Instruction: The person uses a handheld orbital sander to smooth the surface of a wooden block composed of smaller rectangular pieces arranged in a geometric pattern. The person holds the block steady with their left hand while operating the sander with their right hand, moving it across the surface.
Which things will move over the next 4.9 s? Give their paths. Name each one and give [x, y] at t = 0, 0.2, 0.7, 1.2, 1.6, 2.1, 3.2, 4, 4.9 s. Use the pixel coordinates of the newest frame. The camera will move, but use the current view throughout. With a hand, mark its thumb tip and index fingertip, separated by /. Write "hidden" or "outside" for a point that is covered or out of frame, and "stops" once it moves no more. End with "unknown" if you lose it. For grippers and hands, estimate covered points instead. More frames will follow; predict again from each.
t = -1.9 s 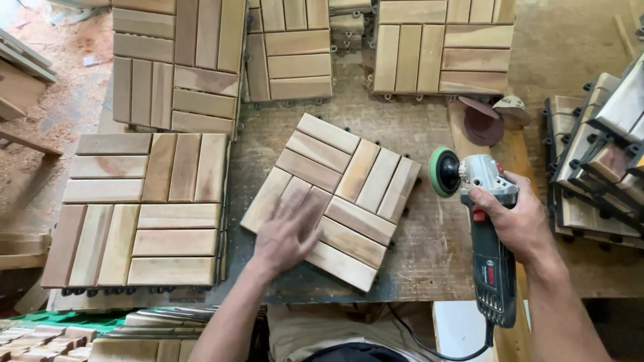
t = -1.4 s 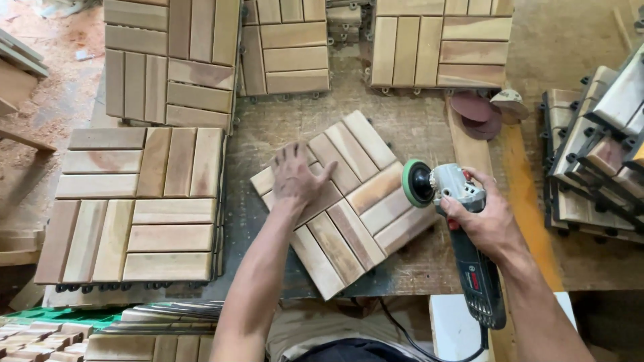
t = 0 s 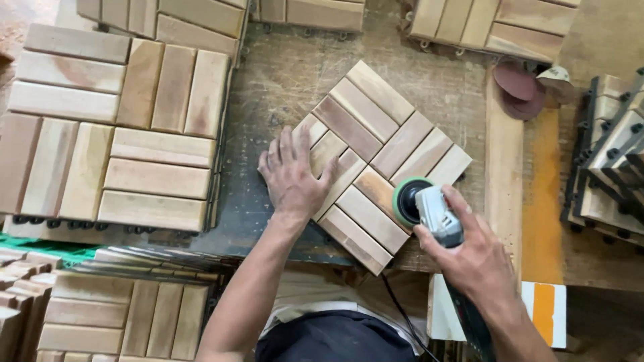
square slatted wooden deck tile: [367, 166] [365, 165] [365, 167] [366, 167] [363, 163] [368, 165] [366, 165] [366, 163] [352, 147]
corded Bosch sander with green pad: [450, 251] [421, 282] [450, 210] [453, 182] [418, 228] [448, 193] [429, 209] [469, 162] [354, 213]
left hand: [337, 159]/[304, 126] [330, 153]/[303, 123] [330, 147]/[306, 119] [328, 146]/[304, 122] [319, 144]/[303, 122] [310, 142]/[302, 122] [307, 138]/[301, 120] [307, 133]/[303, 115] [293, 91]/[303, 85]
right hand: [420, 231]/[445, 184] [391, 280]/[411, 222] [416, 186]/[445, 145] [415, 154]/[445, 114] [383, 207]/[401, 158] [412, 162]/[431, 118] [393, 187]/[413, 141] [438, 131]/[462, 90] [324, 220]/[329, 159]

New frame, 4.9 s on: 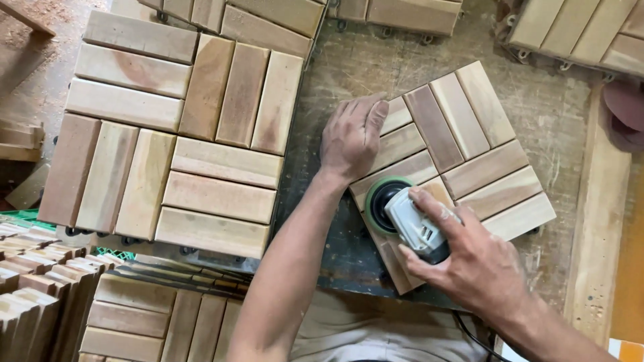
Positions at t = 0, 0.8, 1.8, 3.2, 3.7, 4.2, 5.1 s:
square slatted wooden deck tile: [440, 175] [444, 178] [445, 170] [449, 178] [444, 168] [452, 196] [486, 211]
corded Bosch sander with green pad: [443, 256] [556, 280] [487, 313] [454, 262] [582, 243] [587, 230] [488, 180]
left hand: [381, 107]/[384, 96] [387, 122]/[377, 107] [388, 113]/[377, 97] [363, 102]/[379, 96] [392, 116]/[373, 96] [392, 171]/[361, 146] [434, 292]/[397, 227]
right hand: [403, 258]/[415, 189] [516, 252]/[543, 194] [449, 314]/[466, 245] [410, 254]/[424, 184] [558, 199]/[592, 158] [566, 182]/[610, 144] [464, 129]/[499, 84]

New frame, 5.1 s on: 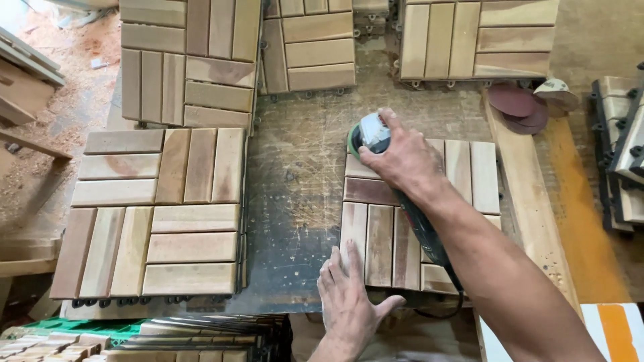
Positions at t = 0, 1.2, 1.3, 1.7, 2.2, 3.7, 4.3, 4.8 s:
corded Bosch sander with green pad: [397, 183] [504, 200] [485, 199] [415, 201] [403, 223] [405, 257] [476, 271] [536, 265]
left hand: [404, 298]/[347, 242] [389, 139]/[380, 135] [378, 141]/[375, 136] [324, 140]/[344, 147] [315, 139]/[335, 135] [350, 150]/[363, 144] [367, 165]/[362, 146] [402, 222]/[375, 178]
right hand: [361, 149]/[382, 112] [470, 159]/[502, 128] [449, 159]/[481, 127] [375, 174]/[396, 132] [365, 200]/[381, 158] [360, 231]/[380, 185] [435, 240]/[458, 196] [503, 222]/[535, 194]

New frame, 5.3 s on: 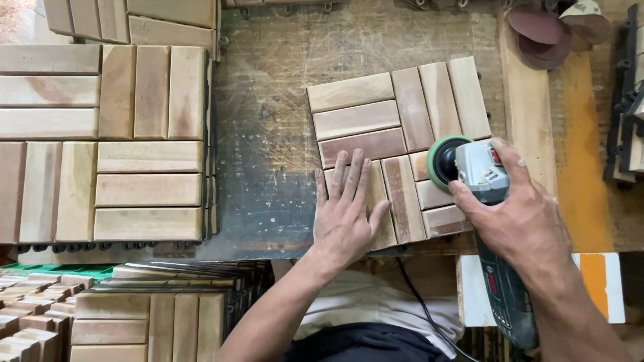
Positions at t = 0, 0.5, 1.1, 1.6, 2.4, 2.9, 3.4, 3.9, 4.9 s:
square slatted wooden deck tile: [408, 154] [407, 153] [407, 154] [406, 155] [402, 145] [401, 146] [400, 145] [396, 143] [395, 145]
corded Bosch sander with green pad: [491, 224] [466, 244] [504, 159] [497, 106] [499, 106] [455, 111] [441, 118] [402, 114] [375, 123]
left hand: [392, 203]/[368, 159] [365, 144]/[357, 109] [362, 126]/[355, 93] [355, 89]/[327, 65] [348, 88]/[314, 62] [347, 117]/[313, 91] [344, 118]/[311, 90] [362, 155]/[321, 121] [342, 159]/[317, 132]
right hand: [457, 184]/[493, 138] [424, 213]/[455, 162] [472, 113]/[512, 76] [469, 57]/[507, 18] [470, 60]/[510, 23] [423, 67]/[456, 27] [404, 71]/[439, 31] [358, 77]/[391, 30] [331, 88]/[356, 39]

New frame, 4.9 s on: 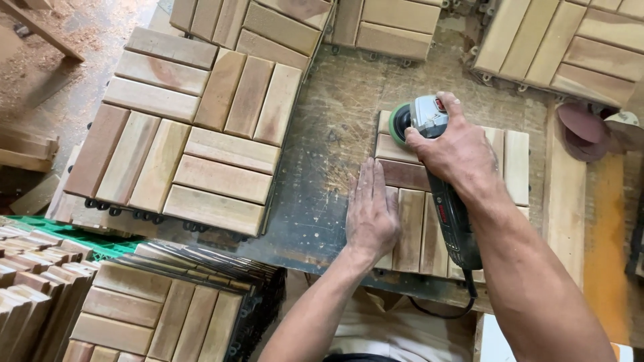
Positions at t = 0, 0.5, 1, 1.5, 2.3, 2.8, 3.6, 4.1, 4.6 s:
corded Bosch sander with green pad: [441, 171] [510, 181] [564, 225] [529, 221] [437, 195] [452, 202] [557, 242] [509, 238] [438, 218]
left hand: [397, 195]/[379, 165] [408, 203]/[381, 164] [407, 200]/[379, 161] [406, 200]/[378, 162] [379, 200]/[361, 163] [381, 201]/[362, 164] [386, 198]/[365, 163] [387, 197]/[368, 163] [374, 199]/[348, 165]
right hand: [411, 133]/[439, 98] [488, 139]/[524, 110] [550, 175]/[592, 156] [507, 175]/[542, 149] [406, 157]/[434, 123] [420, 163]/[450, 129] [540, 192]/[578, 174] [486, 191]/[521, 164] [402, 179]/[431, 143]

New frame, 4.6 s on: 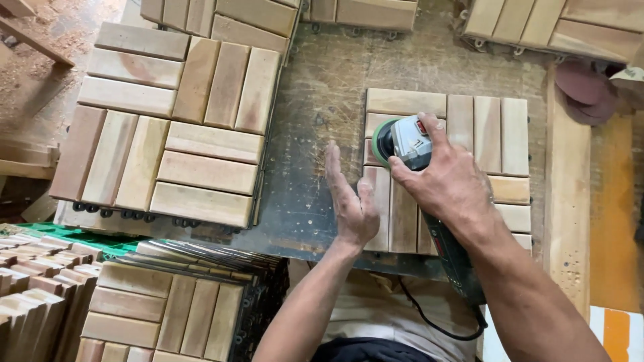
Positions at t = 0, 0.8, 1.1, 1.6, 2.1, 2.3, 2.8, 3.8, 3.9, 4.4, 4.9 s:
corded Bosch sander with green pad: [431, 196] [483, 203] [540, 212] [572, 240] [522, 248] [499, 244] [438, 227] [541, 241] [554, 247] [572, 275] [505, 273]
left hand: [364, 181]/[335, 147] [372, 175]/[343, 145] [374, 175]/[349, 145] [383, 178]/[363, 143] [388, 191]/[362, 153] [374, 194]/[353, 156] [341, 188]/[323, 153] [380, 175]/[363, 136] [387, 165]/[372, 125] [397, 136]/[386, 99] [395, 136]/[385, 100]
right hand: [391, 158]/[420, 117] [449, 160]/[481, 124] [517, 162]/[557, 133] [555, 186]/[600, 165] [493, 201]/[531, 165] [464, 201]/[498, 161] [397, 198]/[428, 148] [510, 195]/[550, 162] [530, 198]/[567, 169] [550, 225]/[595, 202] [468, 235]/[506, 193]

